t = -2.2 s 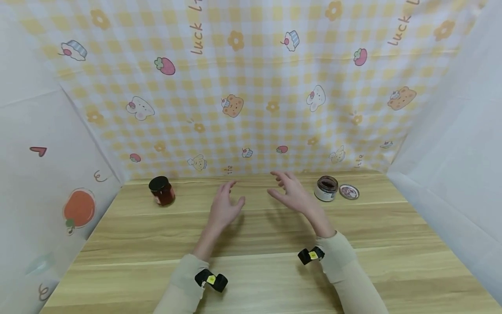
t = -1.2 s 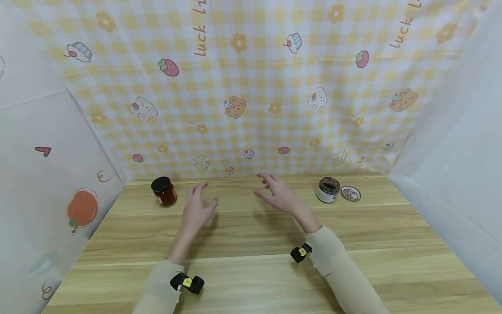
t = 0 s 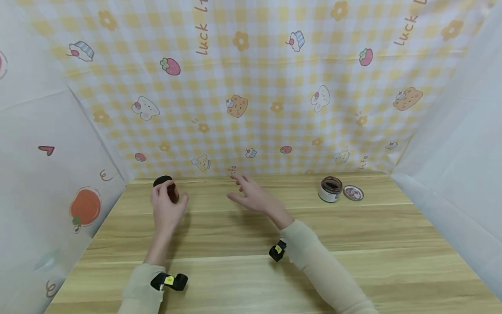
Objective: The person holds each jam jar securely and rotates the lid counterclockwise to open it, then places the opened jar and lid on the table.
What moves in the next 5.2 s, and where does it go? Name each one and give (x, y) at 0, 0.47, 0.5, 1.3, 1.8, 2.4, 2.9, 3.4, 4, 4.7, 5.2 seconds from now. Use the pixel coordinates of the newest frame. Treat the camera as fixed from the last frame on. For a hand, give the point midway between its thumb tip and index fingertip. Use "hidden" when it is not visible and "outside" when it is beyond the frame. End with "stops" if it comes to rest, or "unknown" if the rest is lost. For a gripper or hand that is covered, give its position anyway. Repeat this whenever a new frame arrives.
glass jar of red jam: (170, 192) (170, 192) (170, 192) (166, 193) (166, 193) (168, 193) (175, 192) (181, 195) (184, 196) (195, 193) (210, 194)
black jar lid: (162, 181) (162, 181) (162, 181) (163, 183) (163, 183) (166, 185) (173, 184) (183, 185) (187, 186) (197, 183) (213, 183)
left hand: (175, 189) (159, 186) (158, 186) (158, 185) (164, 190) (168, 192) (176, 191) (183, 194) (188, 196) (199, 194) (214, 197)
right hand: (225, 185) (214, 185) (213, 185) (198, 185) (191, 188) (182, 190) (175, 188) (178, 184) (181, 191) (188, 186) (204, 187)

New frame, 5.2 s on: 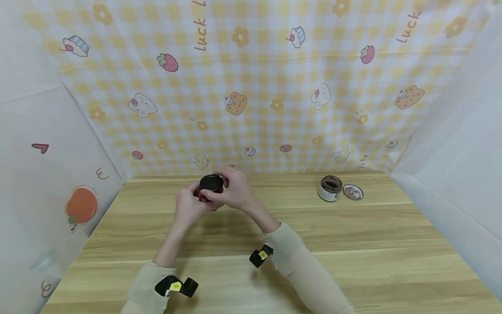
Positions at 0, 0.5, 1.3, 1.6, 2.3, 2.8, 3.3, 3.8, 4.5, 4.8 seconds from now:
glass jar of red jam: (209, 194) (223, 194) (246, 192) (253, 192) (268, 192) (267, 194) (267, 194) (267, 196) (267, 204) (269, 211)
black jar lid: (211, 182) (226, 183) (250, 181) (257, 182) (272, 181) (272, 184) (271, 184) (270, 186) (269, 193) (272, 198)
left hand: (212, 196) (227, 195) (250, 195) (259, 194) (273, 195) (274, 198) (272, 201) (272, 202) (270, 213) (273, 218)
right hand: (203, 186) (218, 185) (243, 183) (251, 182) (265, 183) (265, 185) (264, 186) (264, 187) (264, 195) (266, 200)

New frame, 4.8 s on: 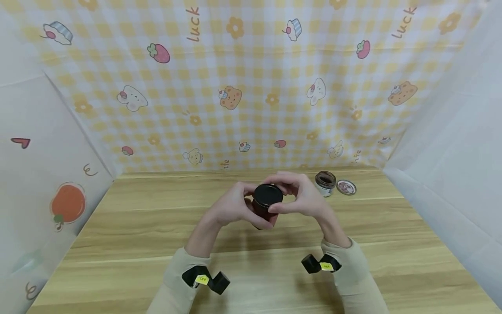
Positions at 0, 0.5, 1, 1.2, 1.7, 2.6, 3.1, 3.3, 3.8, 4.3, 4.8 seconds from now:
glass jar of red jam: (265, 208) (266, 218) (264, 208) (265, 206) (263, 196) (262, 192) (263, 193) (264, 194) (264, 196) (265, 203) (266, 210)
black jar lid: (268, 194) (268, 203) (267, 194) (267, 191) (265, 181) (269, 182) (271, 183) (272, 184) (271, 186) (269, 191) (270, 196)
left hand: (269, 215) (268, 225) (267, 216) (267, 214) (269, 200) (266, 195) (269, 198) (269, 200) (270, 205) (271, 211) (269, 218)
right hand: (262, 197) (262, 204) (262, 190) (263, 187) (266, 179) (262, 185) (265, 186) (265, 187) (264, 190) (264, 195) (264, 198)

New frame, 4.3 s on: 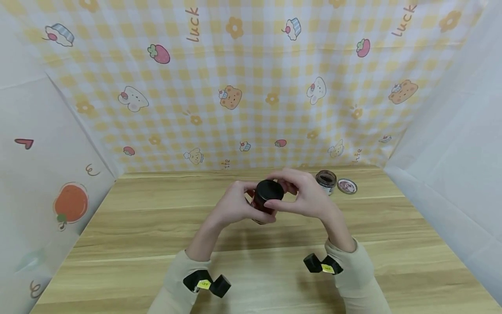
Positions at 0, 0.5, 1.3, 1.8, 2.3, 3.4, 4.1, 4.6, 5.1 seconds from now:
glass jar of red jam: (265, 202) (266, 209) (267, 210) (266, 202) (263, 194) (266, 188) (267, 185) stops
black jar lid: (269, 190) (270, 195) (271, 192) (278, 182) (284, 174) (296, 167) (298, 169) (300, 173) (298, 179)
left hand: (271, 210) (269, 217) (269, 219) (270, 210) (269, 202) (272, 193) (272, 188) (276, 185) (275, 184)
right hand: (264, 194) (264, 198) (267, 193) (275, 182) (281, 174) (294, 168) (295, 173) (297, 176) (296, 180)

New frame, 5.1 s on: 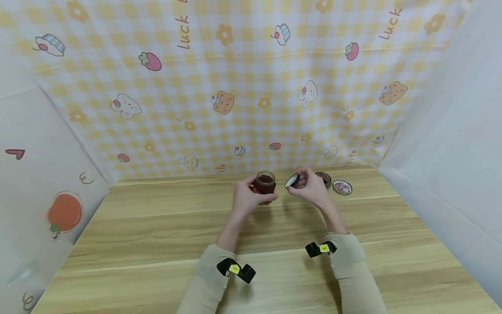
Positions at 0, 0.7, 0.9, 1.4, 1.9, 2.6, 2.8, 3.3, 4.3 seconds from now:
glass jar of red jam: (264, 186) (269, 189) (271, 190) (271, 191) (273, 191) (275, 187) stops
black jar lid: (293, 181) (293, 188) stops
right hand: (291, 182) (291, 189) (291, 190) (292, 193) (293, 195) (294, 196) stops

